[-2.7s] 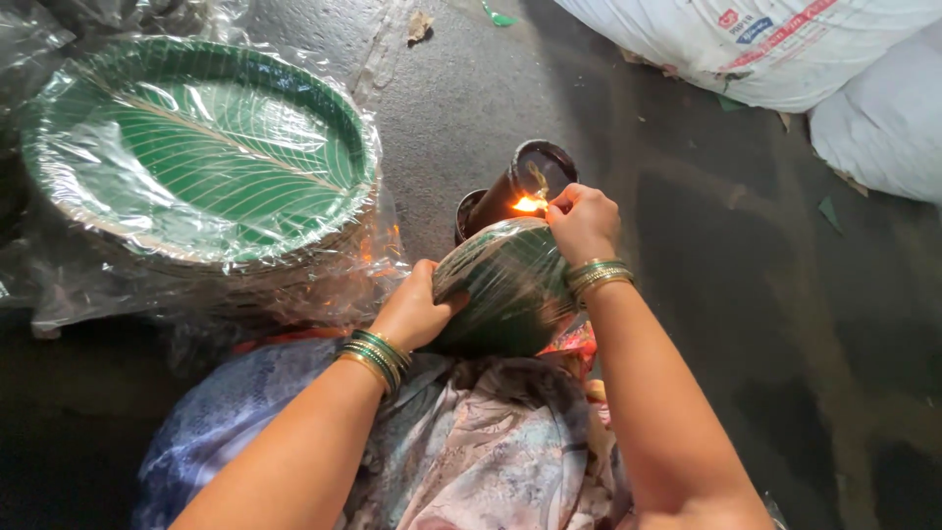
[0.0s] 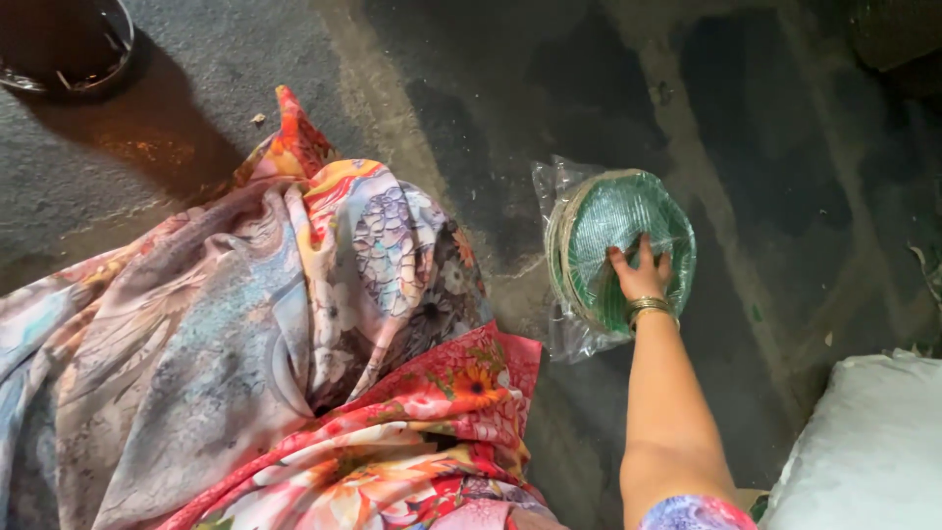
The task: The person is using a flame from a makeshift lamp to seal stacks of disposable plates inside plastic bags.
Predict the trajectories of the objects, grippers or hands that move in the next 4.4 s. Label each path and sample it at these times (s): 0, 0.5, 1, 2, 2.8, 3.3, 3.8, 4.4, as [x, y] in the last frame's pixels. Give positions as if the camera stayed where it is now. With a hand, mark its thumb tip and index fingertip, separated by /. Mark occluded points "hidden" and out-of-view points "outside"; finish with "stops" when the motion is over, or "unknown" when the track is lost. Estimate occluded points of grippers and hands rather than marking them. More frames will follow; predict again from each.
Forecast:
bagged stack of green plates: hidden hidden hidden outside outside [149, 286] [162, 303] [41, 260]
right hand: [611, 249]/[649, 231] [557, 261]/[589, 225] unknown

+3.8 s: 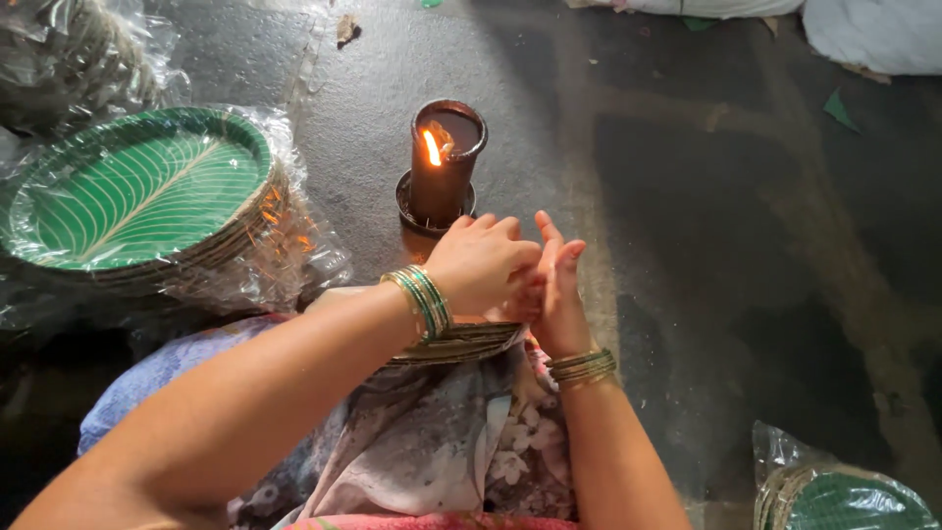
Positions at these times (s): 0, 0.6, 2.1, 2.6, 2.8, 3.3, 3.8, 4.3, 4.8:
bagged stack of green plates: [449, 336] [366, 290] [329, 307] [262, 297] [332, 265] [365, 271] [402, 325] [582, 272] outside
left hand: [521, 278]/[523, 268] [371, 296]/[358, 262] [410, 416]/[404, 413] [345, 279]/[355, 260] [370, 281]/[372, 259] [375, 292]/[366, 252] [421, 413]/[450, 374] [456, 325]/[414, 255] unknown
right hand: [585, 245]/[539, 216] [497, 229]/[503, 226] [380, 454]/[434, 326] [417, 267]/[418, 268] [457, 185]/[462, 185] [466, 174]/[473, 172] [577, 375]/[551, 333] [626, 465]/[651, 449] outside/[835, 510]

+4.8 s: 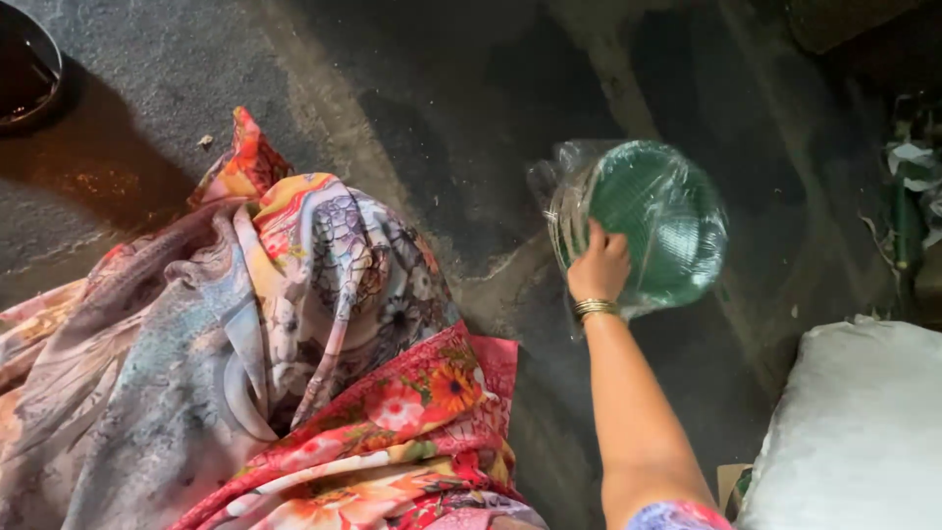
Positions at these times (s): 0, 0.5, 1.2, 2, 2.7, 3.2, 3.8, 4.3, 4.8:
bagged stack of green plates: hidden hidden outside [99, 235] [94, 254] [181, 277] [155, 242] [102, 216] [97, 228]
right hand: [593, 252]/[599, 217] [576, 220]/[585, 188] [315, 268]/[268, 261] [291, 131]/[230, 74] [283, 80]/[240, 99] [281, 106]/[177, 49] [154, 191]/[148, 175] [33, 77]/[46, 63] [84, 92]/[96, 81]

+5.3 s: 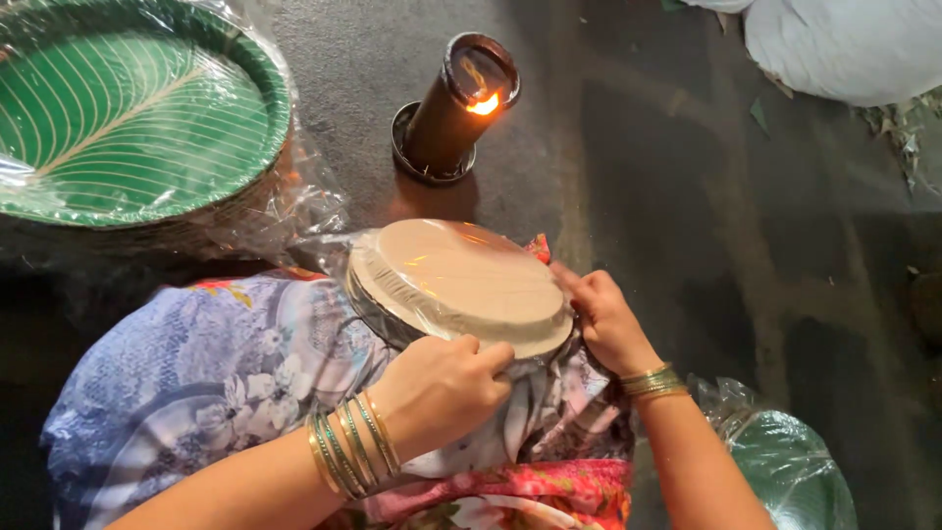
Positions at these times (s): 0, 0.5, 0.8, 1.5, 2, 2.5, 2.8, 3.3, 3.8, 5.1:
bagged stack of green plates: [459, 287] [482, 282] hidden hidden [433, 310] [448, 250] [449, 264] [527, 276] [824, 351] [805, 462]
left hand: [485, 403]/[474, 402] [495, 367]/[497, 346] [495, 303]/[493, 286] [510, 334]/[499, 314] [443, 278]/[419, 239] [435, 256]/[394, 218] [421, 269]/[405, 220] [510, 416]/[560, 383] [693, 431]/[739, 368] unknown
right hand: [582, 315]/[553, 271] [490, 372]/[526, 307] [516, 313]/[521, 306] [476, 350]/[519, 278] [554, 252]/[556, 252] [508, 144]/[514, 141] [524, 164]/[531, 162] [639, 368]/[617, 327] [666, 494]/[708, 492] [750, 451]/[781, 447]

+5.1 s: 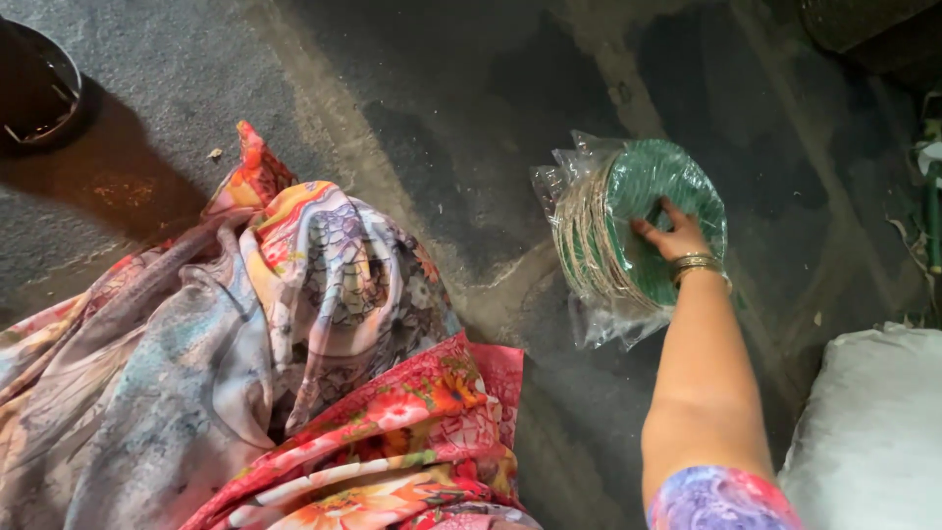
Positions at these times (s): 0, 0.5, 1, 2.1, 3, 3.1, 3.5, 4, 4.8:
bagged stack of green plates: [662, 221] [653, 253] stops
bagged stack of green plates: hidden outside hidden hidden outside [18, 403] outside outside outside
right hand: [632, 224]/[663, 200] [553, 234]/[557, 204] [333, 296]/[269, 318] [235, 253]/[185, 213] [336, 93]/[300, 116] [335, 92]/[263, 94] [280, 136]/[233, 88] [141, 175]/[146, 169] [76, 91]/[80, 76]

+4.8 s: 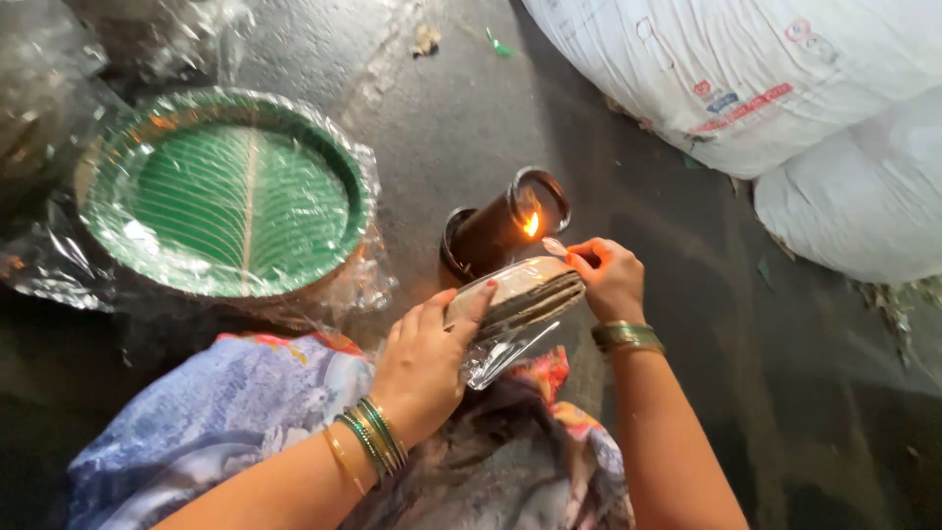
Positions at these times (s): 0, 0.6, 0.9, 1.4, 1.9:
bagged stack of green plates: [512, 306] [495, 360] [506, 355] [494, 347] [510, 297]
left hand: [455, 356]/[483, 284] [496, 473]/[486, 470] [522, 476]/[513, 471] [526, 328]/[511, 311] [448, 318]/[436, 276]
right hand: [571, 255]/[575, 251] [601, 395]/[590, 346] [498, 469]/[565, 391] [578, 338]/[583, 336] [556, 224]/[560, 221]

